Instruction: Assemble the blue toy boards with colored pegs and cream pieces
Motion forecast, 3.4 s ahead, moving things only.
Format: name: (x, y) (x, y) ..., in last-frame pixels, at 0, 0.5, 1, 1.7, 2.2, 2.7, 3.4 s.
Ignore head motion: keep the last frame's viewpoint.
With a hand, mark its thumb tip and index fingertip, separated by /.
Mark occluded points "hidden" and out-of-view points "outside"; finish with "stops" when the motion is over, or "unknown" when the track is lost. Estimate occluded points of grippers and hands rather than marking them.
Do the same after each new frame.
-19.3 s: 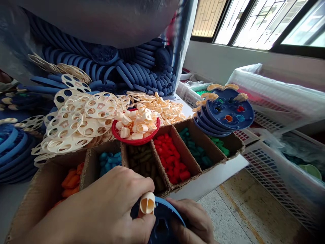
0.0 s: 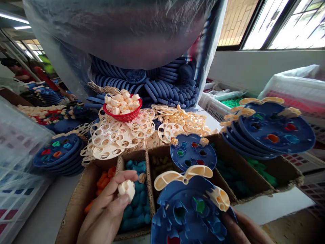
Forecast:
blue toy board with colored pegs: hidden (192, 219) (189, 224) (188, 228) (189, 232) (176, 208) (195, 151)
small cream plastic piece: hidden (219, 195) (212, 200) (212, 206) (210, 205) (199, 174) (209, 135)
small cream plastic piece: (126, 190) (140, 202) (156, 216) (149, 221) (150, 215) hidden hidden

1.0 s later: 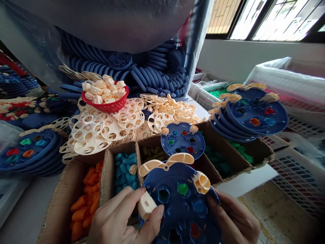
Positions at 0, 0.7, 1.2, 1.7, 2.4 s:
blue toy board with colored pegs: (180, 207) (179, 211) (180, 214) (167, 195) (185, 138)
small cream plastic piece: (201, 182) (201, 188) (199, 188) (189, 160) (198, 122)
small cream plastic piece: (147, 205) (140, 210) (141, 204) hidden hidden
left hand: (156, 204)/(149, 193) (153, 207)/(151, 187) (155, 202)/(158, 189) (147, 169)/(146, 165) (175, 122)/(169, 128)
right hand: (206, 197)/(208, 188) (211, 203)/(211, 193) (211, 205)/(210, 193) (222, 197)/(220, 188) (215, 205)/(209, 198)

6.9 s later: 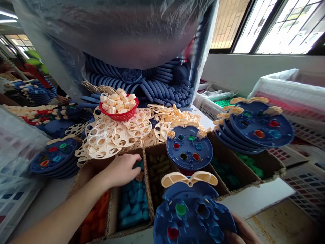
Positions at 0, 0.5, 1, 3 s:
small cream plastic piece: (140, 176) (135, 178) (128, 182) hidden
left hand: (138, 169)/(141, 166) (140, 171)/(142, 176) (139, 186)/(133, 173) (110, 104)/(108, 98)

